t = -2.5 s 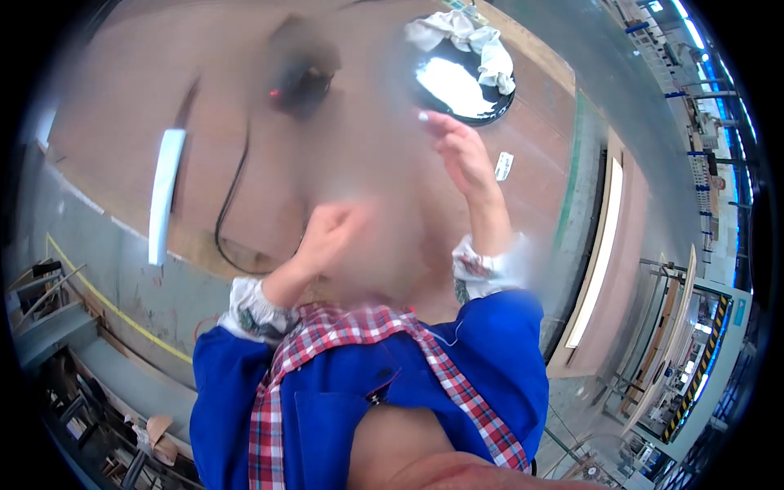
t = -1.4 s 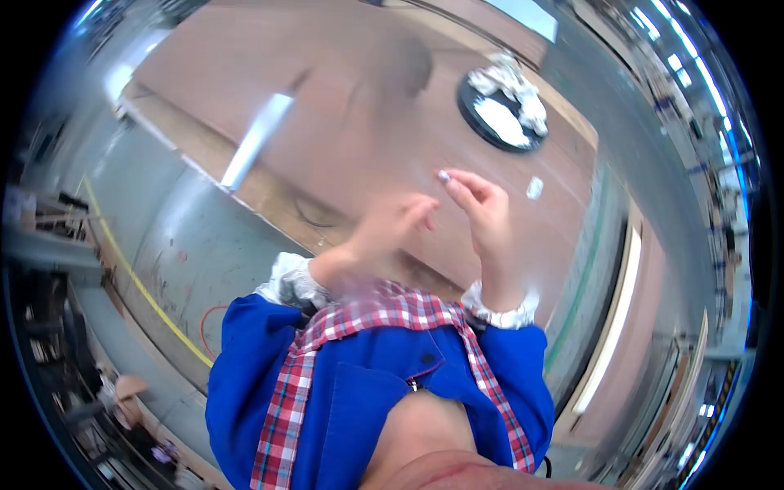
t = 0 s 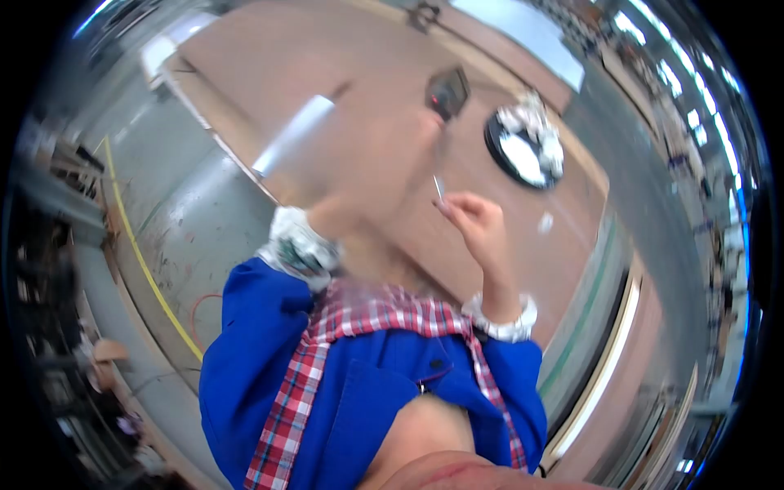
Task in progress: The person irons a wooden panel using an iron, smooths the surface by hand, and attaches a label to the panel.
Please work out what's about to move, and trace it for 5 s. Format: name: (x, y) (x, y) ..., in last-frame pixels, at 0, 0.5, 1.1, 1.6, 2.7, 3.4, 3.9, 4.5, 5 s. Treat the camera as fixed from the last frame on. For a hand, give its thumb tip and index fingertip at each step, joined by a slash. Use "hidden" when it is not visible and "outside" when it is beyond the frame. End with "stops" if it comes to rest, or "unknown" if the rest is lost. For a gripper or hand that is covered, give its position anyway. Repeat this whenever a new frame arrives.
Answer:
black electric iron: (446, 93) (446, 93) (446, 93) (446, 93) (446, 93) (446, 93) (446, 93) (470, 137) (583, 296)
small flat metal blade: (437, 189) hidden hidden hidden (342, 200) stops
left hand: (430, 130)/(435, 132) (388, 81)/(399, 82) (446, 112)/(451, 117) (425, 90)/(433, 91) (427, 225)/(422, 223) (327, 236)/(320, 237) (306, 223)/(305, 224) (301, 218)/(301, 221) (397, 167)/(388, 171)
right hand: (443, 208)/(442, 206) (453, 249)/(452, 251) (477, 183)/(480, 170) (445, 222)/(443, 221) (530, 207)/(527, 202) (584, 189)/(589, 194) (576, 193)/(586, 190) (426, 160)/(433, 159) (531, 331)/(537, 338)

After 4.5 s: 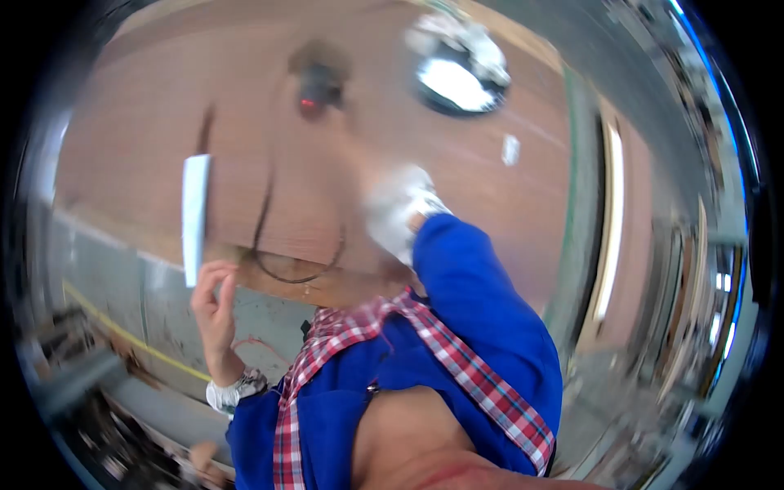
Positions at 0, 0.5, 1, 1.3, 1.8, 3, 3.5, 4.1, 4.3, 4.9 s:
black electric iron: (318, 83) (531, 213) (529, 270) (526, 258) (518, 256) (508, 252) (498, 237) (496, 224) (498, 223) (504, 223)
thin veneer sliver: hidden hidden hidden hidden (433, 158) (391, 168) hidden hidden hidden (410, 148)
left hand: (230, 278)/(233, 278) (260, 188)/(257, 197) (414, 155)/(405, 159) (429, 162)/(427, 162) (449, 157)/(449, 159) (408, 165)/(402, 168) (411, 165)/(404, 167) (422, 159)/(414, 160) (431, 160)/(422, 161) (440, 159)/(432, 161)
right hand: (303, 115)/(310, 107) (498, 233)/(508, 237) (521, 294)/(525, 301) (520, 285)/(521, 293) (515, 281)/(516, 280) (515, 271)/(517, 276) (505, 258)/(512, 253) (504, 244)/(512, 235) (506, 242)/(513, 233) (510, 238)/(517, 232)

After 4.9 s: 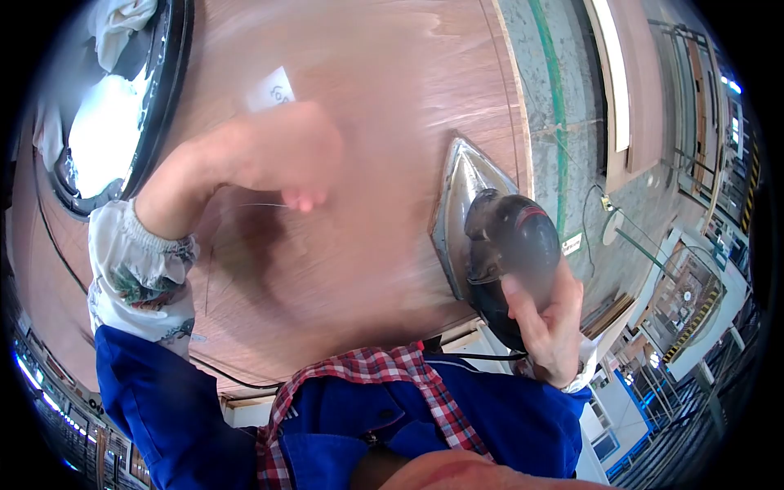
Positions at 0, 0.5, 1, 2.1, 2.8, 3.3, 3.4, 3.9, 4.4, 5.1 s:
black electric iron: (492, 243) (477, 232) (464, 232) (432, 239) (429, 242) (422, 239) (420, 239) (411, 242) (402, 241) (375, 245)
thin veneer sliver: (263, 205) (253, 208) (244, 211) hidden (200, 260) hidden hidden hidden hidden hidden
left hand: (328, 173)/(316, 190) (320, 180)/(307, 197) (312, 184)/(301, 203) (305, 190)/(299, 204) (192, 267)/(200, 277) (195, 244)/(203, 252) (197, 240)/(205, 249) (212, 236)/(218, 241) (220, 227)/(225, 237) (236, 224)/(240, 232)
right hand: (506, 282)/(519, 248) (491, 283)/(510, 247) (478, 282)/(497, 245) (455, 296)/(472, 260) (454, 282)/(454, 237) (446, 282)/(447, 238) (445, 282)/(444, 238) (436, 288)/(435, 242) (426, 291)/(426, 243) (403, 298)/(400, 252)

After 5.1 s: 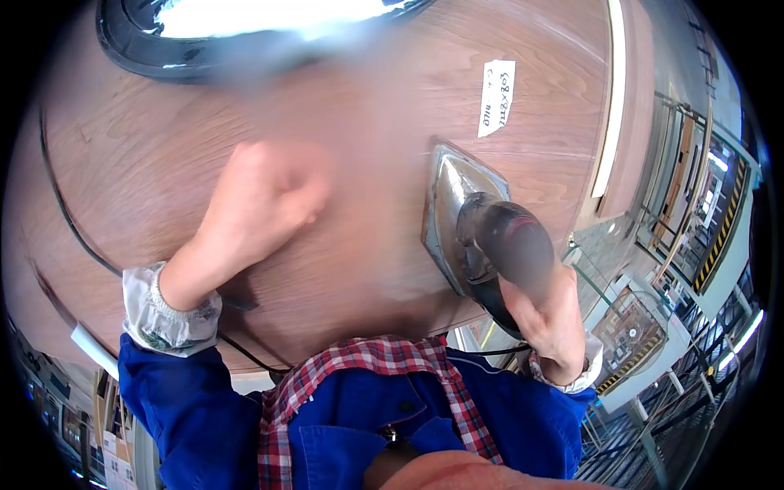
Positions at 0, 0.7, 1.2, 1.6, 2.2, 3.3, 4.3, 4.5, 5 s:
black electric iron: (485, 235) (478, 239) (486, 242) (484, 238) (470, 236) (472, 238) (498, 236) (497, 241) (569, 226)
left hand: (327, 176)/(317, 187) (288, 208)/(287, 200) (286, 223)/(285, 217) (280, 188)/(280, 193) (286, 200)/(284, 204) (328, 252)/(333, 237) (310, 223)/(312, 216) (277, 175)/(277, 164) (277, 178)/(280, 174)
right hand: (505, 285)/(510, 245) (501, 287)/(502, 250) (508, 286)/(509, 249) (506, 287)/(510, 241) (495, 295)/(500, 246) (499, 296)/(501, 244) (520, 276)/(523, 238) (514, 278)/(517, 240) (592, 226)/(587, 224)

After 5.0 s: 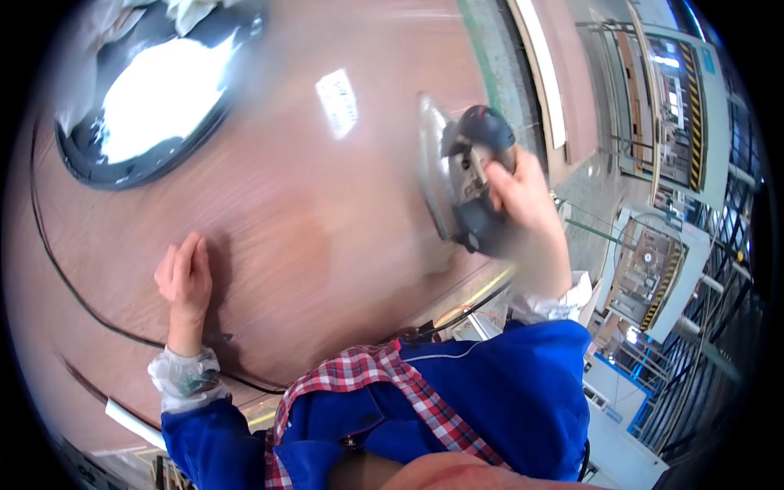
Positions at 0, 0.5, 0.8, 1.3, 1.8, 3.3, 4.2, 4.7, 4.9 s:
black electric iron: (466, 178) (450, 186) (366, 201) (473, 145) (326, 218) (495, 145) (527, 161) outside hidden
left hand: (200, 237)/(197, 233) (215, 237)/(211, 231) (212, 238)/(209, 230) (206, 244)/(200, 238) (166, 280)/(164, 276) (153, 359)/(150, 349) (151, 359)/(148, 349) (156, 388)/(157, 378) (181, 421)/(174, 412)
right hand: (487, 165)/(488, 166) (456, 170)/(456, 162) (382, 241)/(385, 205) (504, 155)/(503, 137) (351, 224)/(353, 195) (518, 134)/(516, 117) (526, 129)/(532, 114) (432, 367)/(434, 369) (162, 391)/(164, 389)

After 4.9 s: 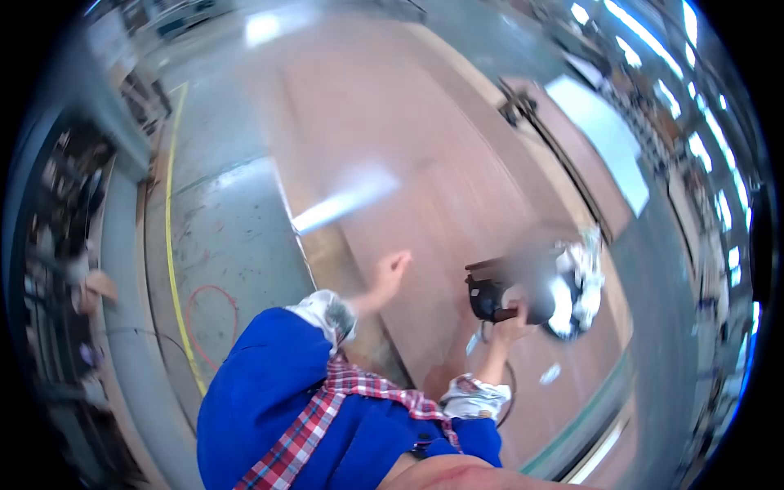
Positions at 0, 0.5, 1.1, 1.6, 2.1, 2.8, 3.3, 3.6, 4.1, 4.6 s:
black electric iron: (505, 292) (491, 249) (433, 209) stops
small flat metal blade: (472, 343) hidden hidden hidden hidden (532, 402) (535, 373) (534, 374) (532, 376) hidden
left hand: (405, 254)/(407, 252) (397, 266)/(399, 265) (415, 279)/(408, 290) (421, 287)/(423, 279) (416, 301)/(423, 296) (398, 304)/(400, 298) (405, 315)/(408, 308) (403, 313)/(406, 306) (400, 307)/(402, 301) (397, 300)/(398, 292)
right hand: (519, 296)/(517, 296) (501, 253)/(497, 255) (498, 361)/(503, 364) (477, 344)/(483, 342) (505, 337)/(509, 337) (520, 410)/(522, 412) (519, 372)/(518, 372) (497, 346)/(496, 345) (525, 388)/(523, 389) (525, 403)/(522, 405)

